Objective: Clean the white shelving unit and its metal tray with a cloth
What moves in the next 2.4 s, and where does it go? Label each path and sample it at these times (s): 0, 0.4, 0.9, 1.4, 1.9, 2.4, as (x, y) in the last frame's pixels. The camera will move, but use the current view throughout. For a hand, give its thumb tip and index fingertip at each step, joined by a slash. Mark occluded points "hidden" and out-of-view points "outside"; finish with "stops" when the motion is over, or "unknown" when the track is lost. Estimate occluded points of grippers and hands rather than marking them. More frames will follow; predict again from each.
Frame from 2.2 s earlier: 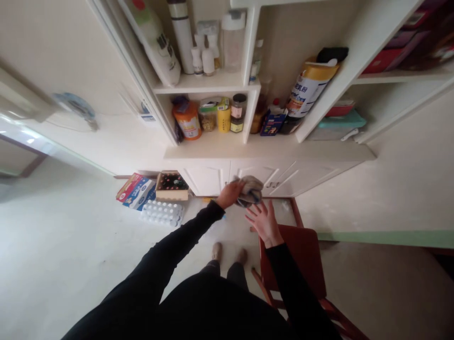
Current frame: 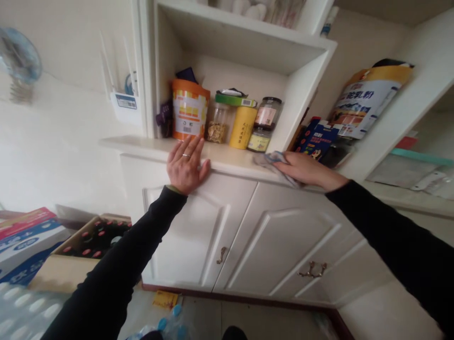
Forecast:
grey patterned cloth: hidden (301, 103) (284, 152) stops

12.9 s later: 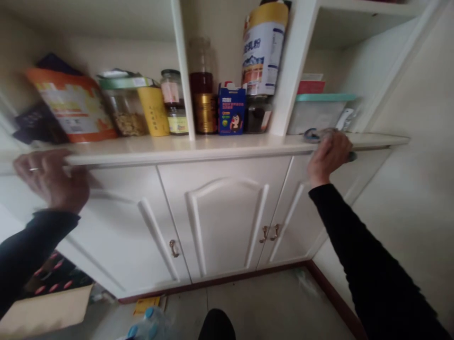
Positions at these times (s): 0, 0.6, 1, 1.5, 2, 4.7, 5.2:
grey patterned cloth: (325, 138) (145, 155) (132, 161) (195, 153) (294, 147) (94, 183) (38, 197)
left hand: (92, 166)/(76, 151) (77, 170)/(80, 152) (72, 174)/(82, 151) (78, 176)/(83, 149) (66, 176)/(82, 151) (114, 186)/(109, 175) (66, 182)/(63, 174)
right hand: (327, 140)/(321, 132) (118, 171)/(114, 148) (134, 174)/(124, 161) (186, 159)/(192, 145) (294, 151)/(298, 138) unknown

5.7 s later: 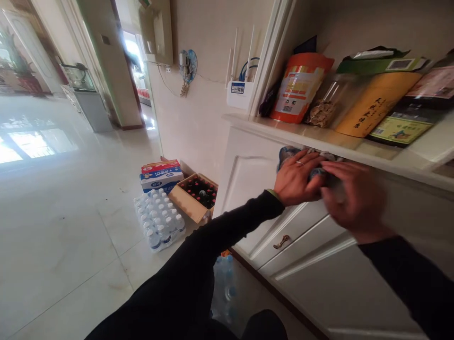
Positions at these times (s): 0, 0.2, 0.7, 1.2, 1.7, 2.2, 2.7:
grey patterned cloth: (305, 163) (298, 176) (281, 180) (373, 209) (330, 190) (341, 195) outside
left hand: (322, 176)/(325, 160) (299, 165)/(307, 150) (266, 132)/(270, 121) (265, 131)/(264, 121) (266, 130)/(262, 119) (311, 156)/(311, 130) (336, 164)/(351, 144)

